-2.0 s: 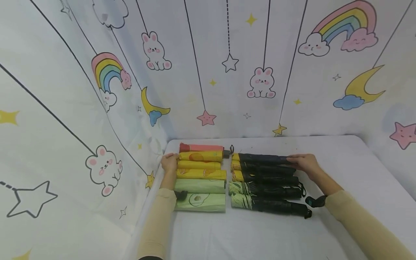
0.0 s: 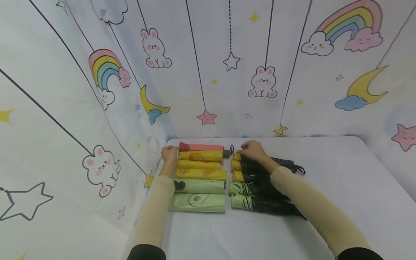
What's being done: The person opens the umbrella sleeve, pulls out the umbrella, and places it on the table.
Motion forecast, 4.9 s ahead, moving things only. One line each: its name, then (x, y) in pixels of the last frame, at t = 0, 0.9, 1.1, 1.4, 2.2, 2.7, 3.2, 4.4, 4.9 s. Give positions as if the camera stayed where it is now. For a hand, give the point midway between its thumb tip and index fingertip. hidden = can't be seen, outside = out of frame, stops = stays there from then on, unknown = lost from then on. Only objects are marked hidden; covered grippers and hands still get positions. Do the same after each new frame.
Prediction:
black folded umbrella with red tip: (226, 152) (225, 153) (225, 152) (225, 152) (223, 144) (221, 143) (224, 142) (228, 141) (229, 141)
right hand: (241, 150) (230, 154) (229, 156) (229, 156) (226, 144) (225, 141) (230, 140) (241, 137) (243, 137)

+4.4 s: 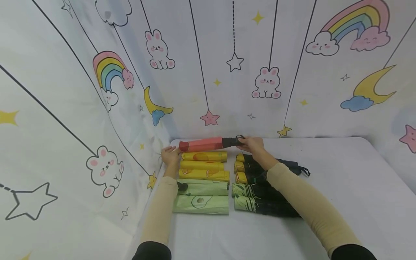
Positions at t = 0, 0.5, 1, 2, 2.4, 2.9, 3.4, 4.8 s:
black folded umbrella with red tip: (231, 142) (232, 142) (235, 142) (240, 143) (242, 143) (246, 143) (251, 145) (262, 148)
right hand: (244, 138) (246, 138) (249, 139) (259, 140) (262, 140) (267, 140) (275, 142) (294, 145)

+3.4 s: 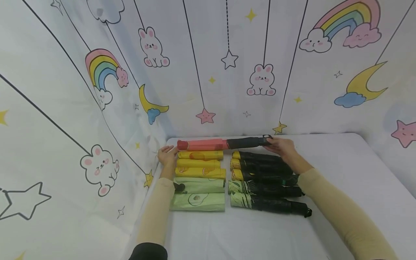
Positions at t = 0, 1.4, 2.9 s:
black folded umbrella with red tip: (247, 142) (258, 145) hidden
right hand: (270, 139) (288, 142) unknown

